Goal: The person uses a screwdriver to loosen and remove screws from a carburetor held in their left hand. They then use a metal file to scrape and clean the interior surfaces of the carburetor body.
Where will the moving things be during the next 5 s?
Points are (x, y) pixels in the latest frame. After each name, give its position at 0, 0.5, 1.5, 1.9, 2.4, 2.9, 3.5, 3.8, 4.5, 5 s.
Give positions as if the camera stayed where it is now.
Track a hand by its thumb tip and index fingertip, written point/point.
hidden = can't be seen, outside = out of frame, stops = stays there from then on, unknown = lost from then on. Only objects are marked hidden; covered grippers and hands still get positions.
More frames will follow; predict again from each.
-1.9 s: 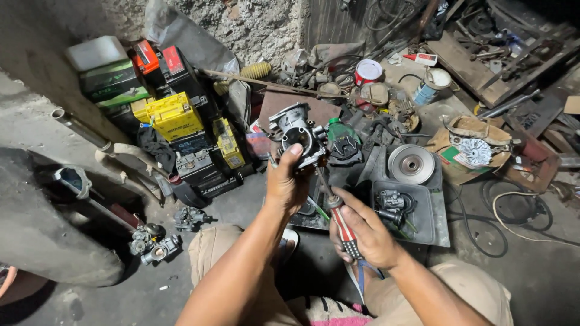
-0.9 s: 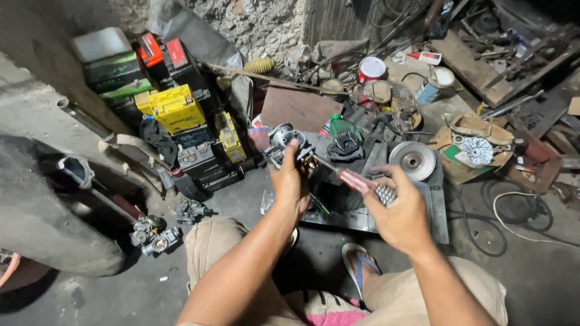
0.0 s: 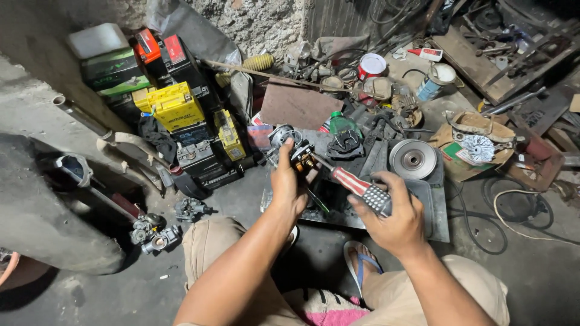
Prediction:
left hand: (294, 136)/(296, 149) (292, 136)/(297, 150) (286, 134)/(291, 147) (283, 134)/(285, 147) (285, 140)/(299, 146) stops
right hand: (351, 196)/(372, 177) (358, 195)/(381, 176) (365, 189)/(381, 172) (377, 188)/(384, 167) (373, 196)/(394, 169) (366, 195)/(392, 165) (368, 192)/(395, 169) (375, 192)/(395, 168) (370, 196)/(391, 168) (374, 190)/(389, 167)

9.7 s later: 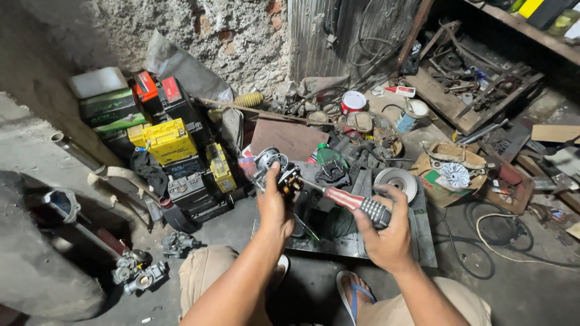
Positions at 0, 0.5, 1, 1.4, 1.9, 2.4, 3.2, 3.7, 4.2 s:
screwdriver with American flag handle: (346, 199) (348, 201) (350, 202) (343, 204) (332, 206) (341, 203) (339, 207) stops
right hand: (358, 214)/(379, 188) (368, 211)/(377, 189) (376, 210)/(375, 196) (349, 222)/(366, 199) (347, 222)/(353, 199) (351, 219)/(368, 193) (338, 219)/(352, 201) (335, 222)/(342, 207) (338, 224)/(348, 210)

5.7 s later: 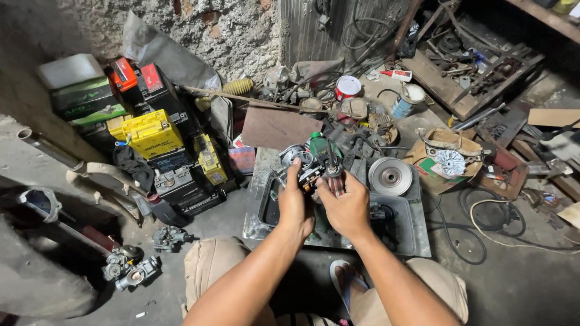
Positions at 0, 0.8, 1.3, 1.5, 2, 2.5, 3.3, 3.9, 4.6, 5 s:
silver carburetor body: (303, 169) (326, 171) (361, 176) (366, 174) (359, 165) (361, 165) (353, 163) (336, 157) (327, 150) (322, 149)
screwdriver with American flag handle: (334, 176) (375, 173) (383, 188) (382, 193) (400, 176) (384, 182) (388, 186) (385, 190) (386, 185) (366, 174)
orange carburetor float: (315, 184) (334, 185) (368, 190) (374, 186) (368, 175) (369, 176) (371, 181) (376, 192) (370, 210) hidden
left hand: (299, 155)/(296, 170) (324, 155)/(324, 170) (357, 162)/(361, 177) (367, 159)/(365, 176) (354, 147)/(365, 161) (356, 145)/(369, 161) (343, 144)/(364, 158) (318, 140)/(339, 154) (317, 136)/(331, 147) (327, 142)/(311, 152)
right hand: (319, 181)/(324, 188) (362, 175)/(365, 184) (380, 197)/(379, 190) (386, 199)/(384, 192) (375, 177)/(386, 173) (363, 186)/(384, 171) (367, 188)/(389, 175) (370, 199)/(389, 193) (376, 186)/(384, 190) (347, 170)/(355, 171)

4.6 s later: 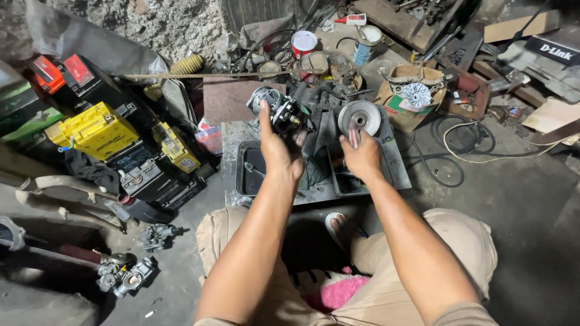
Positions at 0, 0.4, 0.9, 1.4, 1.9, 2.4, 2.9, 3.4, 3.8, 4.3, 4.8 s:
silver carburetor body: (278, 110) (271, 111) (243, 120) (218, 126) (245, 119) (255, 112) (250, 111) (261, 114) (268, 120) (267, 136) (239, 153)
screwdriver with American flag handle: (353, 135) (322, 126) (285, 137) (269, 136) (290, 135) (317, 134) (308, 155) (312, 161) (321, 164) (335, 181) (332, 206)
left hand: (260, 98)/(283, 107) (270, 100)/(264, 117) (237, 108)/(227, 136) (207, 108)/(212, 134) (241, 109)/(241, 126) (230, 105)/(260, 110) (224, 101)/(261, 106) (228, 98)/(268, 108) (240, 105)/(276, 115) (236, 122)/(271, 128) (221, 147)/(249, 144)
right hand: (344, 138)/(353, 140) (300, 126)/(310, 125) (276, 139)/(282, 139) (255, 140)/(260, 137) (277, 133)/(283, 129) (309, 143)/(306, 114) (306, 163)/(292, 143) (308, 168)/(296, 150) (317, 173)/(305, 154) (333, 196)/(321, 172) (327, 219)/(314, 194)

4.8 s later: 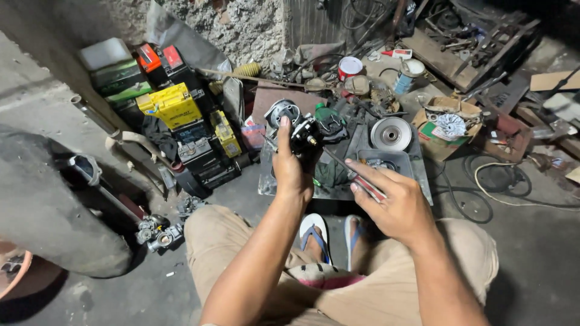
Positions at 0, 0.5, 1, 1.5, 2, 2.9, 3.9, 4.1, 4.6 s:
silver carburetor body: (293, 129) (298, 122) (298, 112) (291, 106) (289, 112) (301, 115) stops
screwdriver with American flag handle: (362, 182) (363, 174) (359, 167) (352, 170) (358, 157) (343, 147) (340, 140) stops
left hand: (283, 117)/(300, 125) (298, 118)/(292, 127) (297, 119)/(296, 114) (302, 110)/(283, 106) (293, 116)/(286, 117) (319, 117)/(281, 107) (323, 108)/(283, 108) (324, 98)/(273, 112) (317, 108)/(280, 111)
right hand: (356, 192)/(349, 169) (359, 181)/(352, 161) (359, 176)/(352, 151) (347, 182)/(343, 161) (335, 159)/(339, 154) (334, 140)/(332, 140) (333, 137)/(333, 140) (330, 142)/(336, 134) (333, 136)/(335, 137)

